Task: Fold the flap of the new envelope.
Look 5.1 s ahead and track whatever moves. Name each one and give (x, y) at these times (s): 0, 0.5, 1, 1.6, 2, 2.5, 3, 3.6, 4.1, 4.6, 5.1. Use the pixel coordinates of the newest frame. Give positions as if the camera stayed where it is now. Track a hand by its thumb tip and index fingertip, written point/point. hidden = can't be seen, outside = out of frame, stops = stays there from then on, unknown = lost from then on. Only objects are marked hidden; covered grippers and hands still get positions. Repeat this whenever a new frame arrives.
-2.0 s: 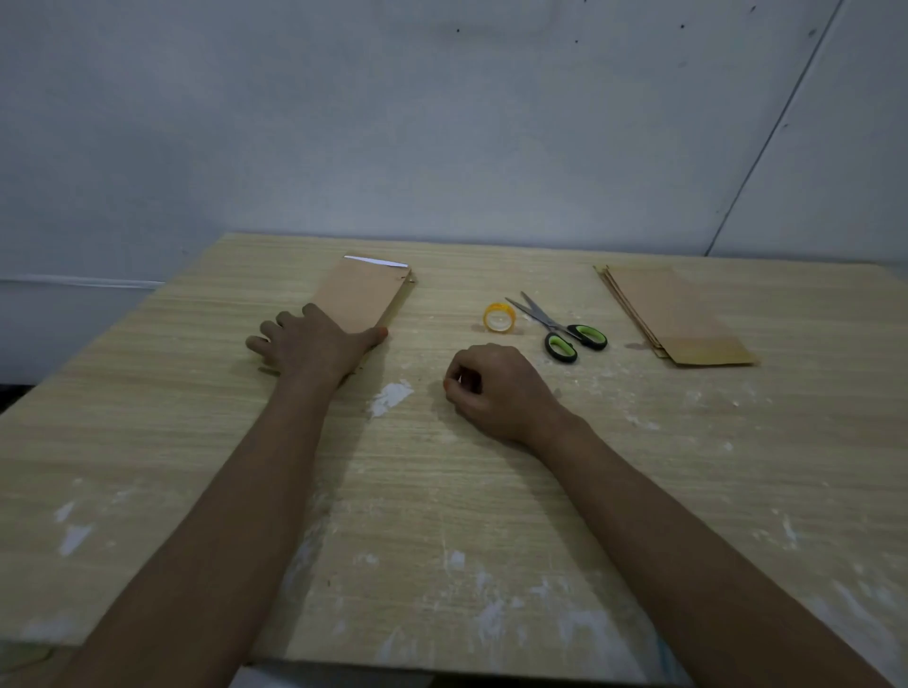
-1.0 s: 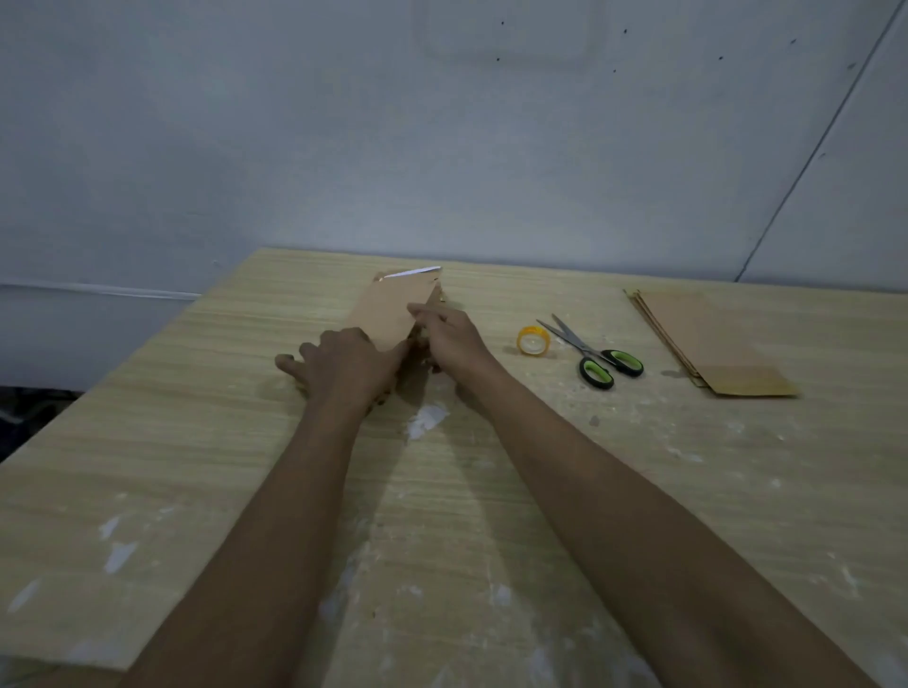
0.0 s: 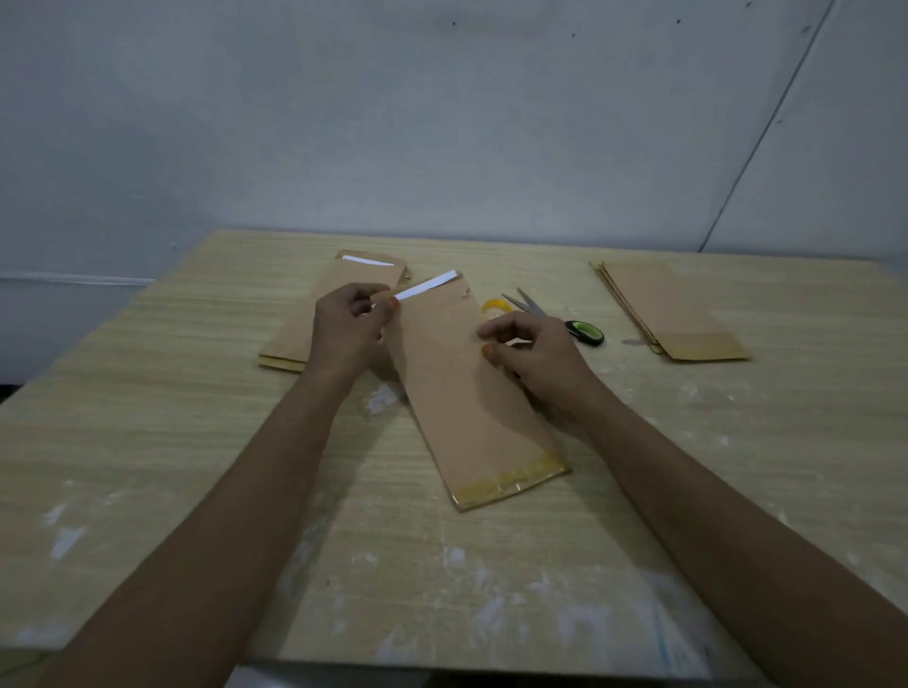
brown paper envelope: (465, 383) (528, 448) (521, 464) (477, 484) (463, 494) (451, 491) (455, 481) (456, 470) (473, 467) (529, 467) (552, 479)
left hand: (389, 304)/(384, 293) (469, 340)/(474, 333) (467, 341)/(473, 350) (475, 346)/(480, 353) (478, 346)/(482, 358) (463, 340)/(478, 338) (476, 336)/(479, 335) (483, 352)/(477, 333) (484, 351)/(476, 331) (477, 364)/(487, 352) (491, 358)/(484, 370)
right hand: (487, 348)/(479, 334) (532, 363)/(524, 330) (528, 376)/(517, 349) (517, 382)/(524, 365) (512, 390)/(525, 381) (502, 398)/(520, 384) (507, 387)/(521, 388) (507, 386)/(522, 389) (511, 364)/(524, 376) (523, 363)/(525, 348) (530, 352)/(530, 350)

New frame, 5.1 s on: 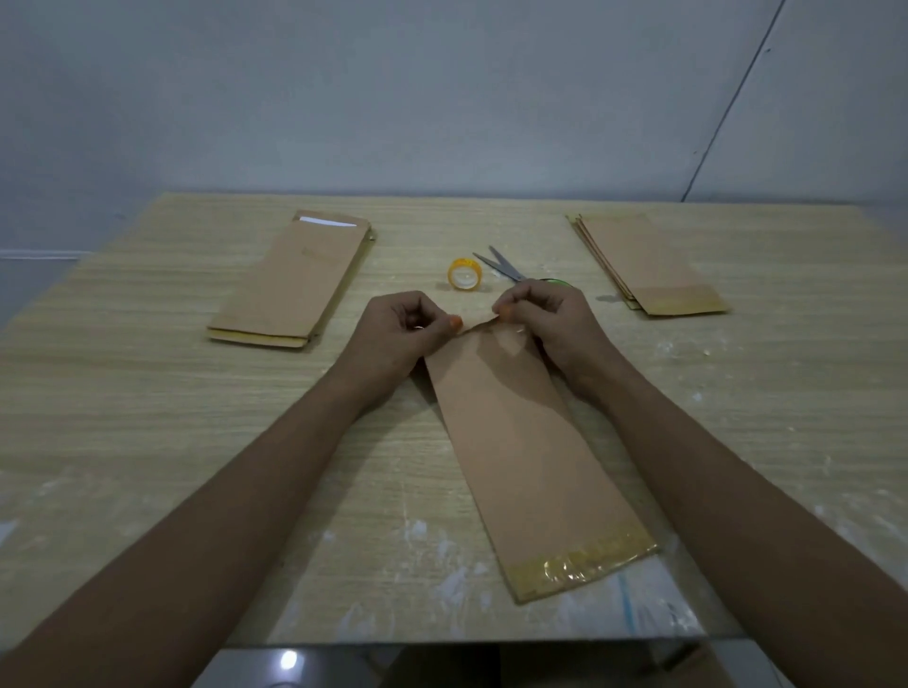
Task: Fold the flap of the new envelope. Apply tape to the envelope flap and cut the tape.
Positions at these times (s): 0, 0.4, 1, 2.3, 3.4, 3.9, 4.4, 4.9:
brown paper envelope: (522, 443) (503, 443) (511, 450) (494, 425) (487, 413) stops
small yellow tape roll: (464, 274) (464, 274) (464, 274) (464, 274) (471, 255) (478, 275) (481, 285) (487, 287)
left hand: (456, 321)/(448, 333) (458, 326)/(443, 308) (455, 320)/(436, 296) (436, 317)/(425, 309) (456, 258)/(455, 258) (467, 278)/(469, 276) (480, 297)/(473, 290) (484, 302)/(475, 293)
right hand: (497, 312)/(497, 310) (481, 317)/(496, 301) (471, 320)/(495, 300) (488, 308)/(499, 292) (513, 275)/(509, 268) (510, 274)/(503, 265) (497, 276)/(498, 269) (504, 274)/(500, 279)

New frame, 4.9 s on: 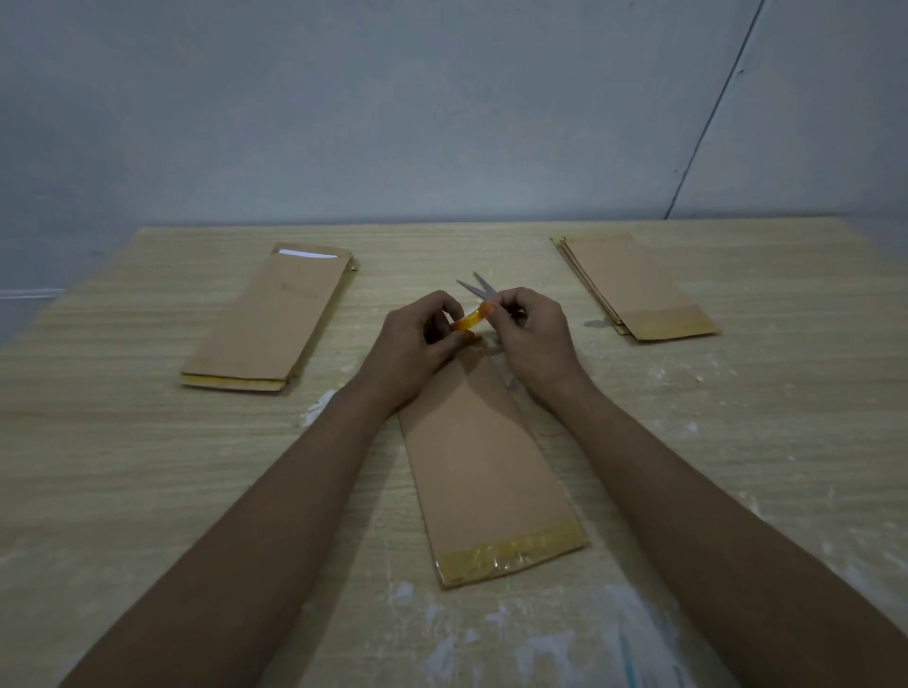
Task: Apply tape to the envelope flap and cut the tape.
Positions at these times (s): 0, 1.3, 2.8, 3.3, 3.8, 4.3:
small yellow tape roll: (470, 321) (460, 327) (408, 319) (408, 326) (415, 326) (420, 328)
left hand: (469, 335)/(458, 325) (470, 314)/(449, 334) (430, 305)/(416, 333) (436, 333)/(400, 340) (432, 336)/(408, 344) (434, 342)/(410, 346)
right hand: (488, 305)/(484, 310) (486, 305)/(494, 283) (475, 312)/(485, 300) (479, 335)/(494, 308) (489, 335)/(494, 310) (491, 333)/(487, 310)

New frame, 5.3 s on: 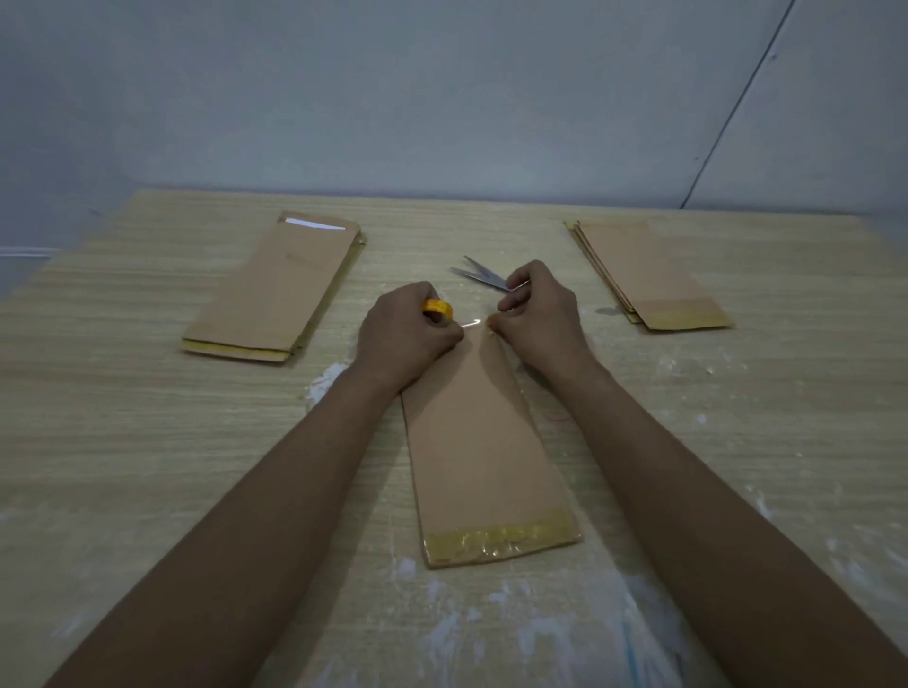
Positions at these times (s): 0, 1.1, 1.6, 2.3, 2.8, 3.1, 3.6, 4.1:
brown paper envelope: (475, 431) (470, 432) (470, 434) (468, 432) (467, 434) (465, 434) (478, 431) (494, 434)
small yellow tape roll: (437, 309) (433, 306) (436, 311) (406, 299) (412, 307) (410, 307) (393, 310) (388, 318)
left hand: (453, 326)/(434, 324) (454, 311)/(430, 324) (450, 326)/(428, 329) (426, 318)/(404, 320) (432, 325)/(408, 326) (430, 324)/(408, 322) (416, 302)/(394, 325) (416, 308)/(383, 334)
right hand: (495, 322)/(508, 292) (483, 330)/(470, 317) (484, 330)/(473, 327) (492, 334)/(477, 324) (466, 341)/(455, 310) (453, 346)/(457, 341) (455, 351)/(451, 310) (460, 354)/(446, 311)

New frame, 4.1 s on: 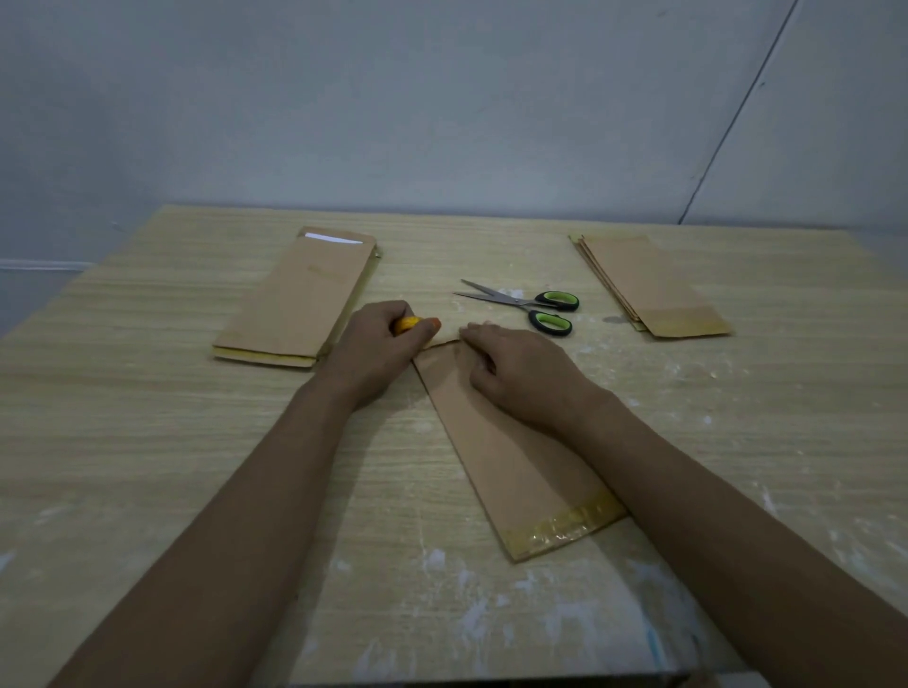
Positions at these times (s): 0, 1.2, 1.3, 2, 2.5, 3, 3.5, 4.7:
brown paper envelope: (511, 437) (483, 447) (484, 447) (487, 457) (487, 463) (483, 465) (489, 463) (466, 404)
small yellow tape roll: (409, 326) (396, 332) (396, 332) (382, 334) (379, 335) (379, 337) (379, 336) (386, 345)
left hand: (435, 317)/(404, 342) (418, 340)/(393, 346) (417, 340)/(394, 345) (406, 323)/(385, 349) (400, 337)/(376, 353) (402, 336)/(377, 357) (402, 336)/(377, 356) (387, 320)/(373, 355)
right hand: (477, 360)/(463, 321) (451, 366)/(447, 326) (453, 366)/(448, 325) (447, 363)/(434, 329) (448, 365)/(434, 328) (443, 362)/(429, 331) (450, 370)/(476, 320) (539, 331)/(563, 326)

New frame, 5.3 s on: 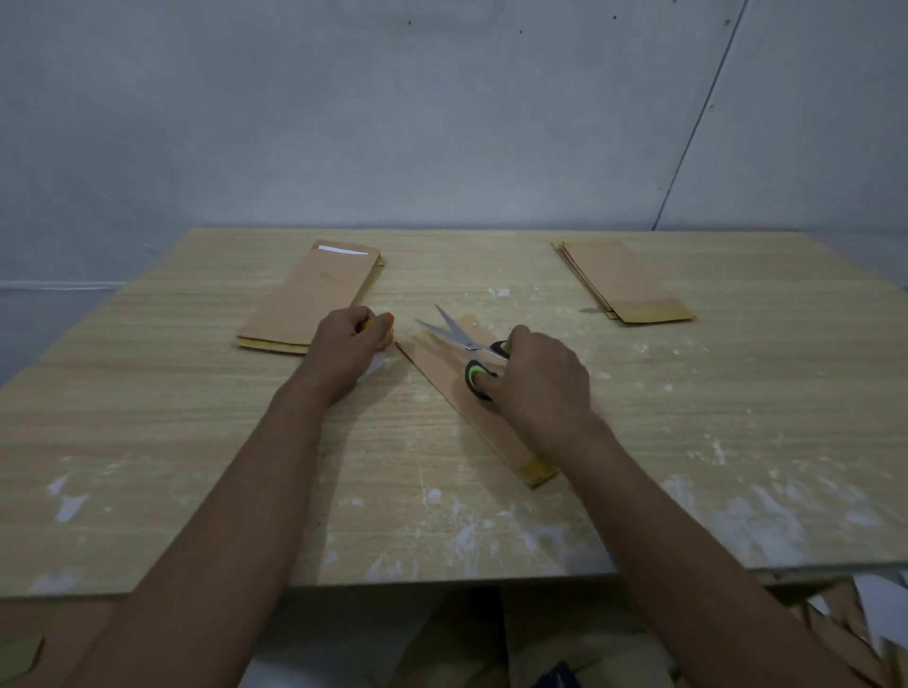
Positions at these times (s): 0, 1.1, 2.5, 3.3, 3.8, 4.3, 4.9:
small yellow tape roll: (383, 333) (383, 336) (385, 334) (388, 318) (391, 317) (402, 274) (450, 286)
scissors with green and black handles: (471, 346) (442, 364) (431, 361) (430, 361) (430, 363) (480, 304) (505, 290)
left hand: (387, 313)/(376, 343) (383, 313)/(371, 346) (382, 310)/(381, 338) (381, 292)/(399, 315) (381, 291)/(400, 315) (389, 273)/(399, 285) (446, 276)/(449, 287)
right hand: (473, 363)/(510, 357) (449, 375)/(477, 367) (431, 377)/(458, 359) (423, 382)/(463, 352) (426, 380)/(466, 356) (478, 319)/(515, 327) (510, 299)/(521, 304)

